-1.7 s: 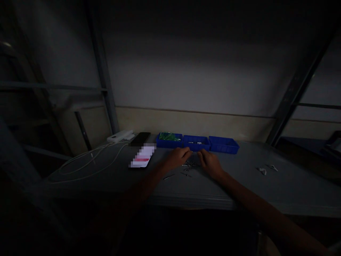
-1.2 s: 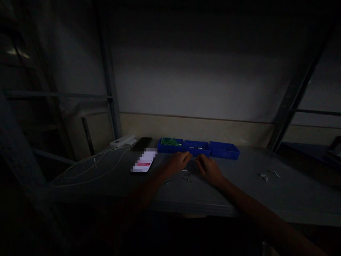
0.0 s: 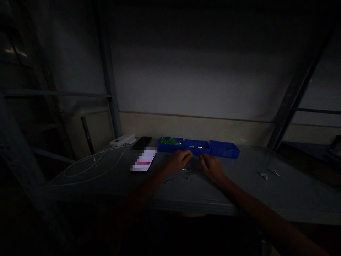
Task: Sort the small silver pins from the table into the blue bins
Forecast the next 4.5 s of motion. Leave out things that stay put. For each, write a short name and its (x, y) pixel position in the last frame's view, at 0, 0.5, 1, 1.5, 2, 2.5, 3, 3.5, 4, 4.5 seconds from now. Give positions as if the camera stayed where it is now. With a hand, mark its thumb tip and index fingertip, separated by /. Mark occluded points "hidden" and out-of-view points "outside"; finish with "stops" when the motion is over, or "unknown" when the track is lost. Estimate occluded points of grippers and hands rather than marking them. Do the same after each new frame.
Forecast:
small silver pin: (196, 156) (194, 156) (195, 155) (195, 156) (196, 156) (196, 157) (196, 156) (196, 156) (222, 148) hidden
left hand: (192, 156)/(193, 159) (190, 155)/(189, 160) (191, 156)/(191, 159) (190, 155)/(189, 161) (192, 156)/(193, 160) (193, 159)/(191, 164) (191, 155)/(189, 161) (189, 156)/(189, 161) (181, 161)/(185, 160) (179, 164)/(179, 165)
right hand: (200, 157)/(201, 164) (199, 158)/(198, 158) (200, 156)/(201, 163) (199, 157)/(198, 157) (200, 157)/(202, 165) (199, 159)/(201, 166) (201, 157)/(201, 156) (201, 159)/(199, 161) (224, 146)/(223, 147) (221, 146)/(222, 146)

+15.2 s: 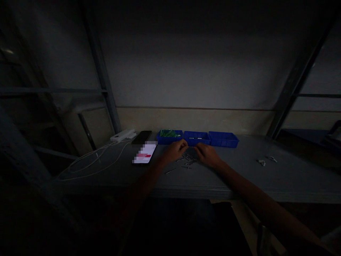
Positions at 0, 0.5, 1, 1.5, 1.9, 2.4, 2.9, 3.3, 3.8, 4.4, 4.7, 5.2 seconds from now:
small silver pin: (191, 146) (191, 147) (191, 146) (192, 147) (225, 137) (227, 138) (227, 138) (228, 138) hidden hidden hidden hidden
left hand: (187, 147)/(188, 147) (187, 147)/(188, 148) (187, 145)/(187, 147) (187, 147)/(187, 151) (180, 152)/(183, 154) (183, 155)/(185, 155) (184, 155)/(185, 156) (183, 155)/(185, 155) (182, 151)/(184, 150) (184, 147)/(185, 146) (187, 149)/(188, 149) (184, 153)/(187, 154)
right hand: (194, 149)/(195, 152) (195, 149)/(194, 149) (195, 149)/(194, 147) (197, 147)/(196, 149) (225, 135)/(225, 135) (227, 136)/(227, 137) (227, 136)/(228, 137) (227, 136)/(227, 137) (229, 136)/(229, 135) (191, 151)/(190, 147) (193, 152)/(193, 153) (188, 159)/(191, 157)

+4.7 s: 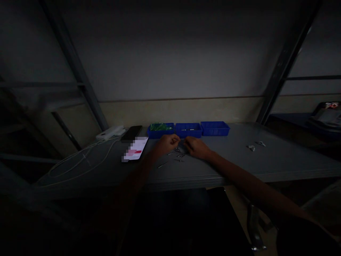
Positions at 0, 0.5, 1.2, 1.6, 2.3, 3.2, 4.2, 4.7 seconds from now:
small silver pin: (181, 139) (179, 146) (177, 146) (177, 146) (177, 144) (181, 139) stops
left hand: (178, 142)/(180, 142) (176, 146)/(180, 146) (174, 148)/(177, 149) (173, 148)/(175, 149) (170, 143)/(176, 145) (177, 140)/(177, 143) stops
right hand: (185, 145)/(184, 145) (180, 151)/(183, 149) (182, 150)/(182, 151) (183, 150)/(183, 150) (185, 143)/(185, 145) (186, 141)/(185, 142) (187, 143)/(184, 145) (186, 138)/(185, 141)

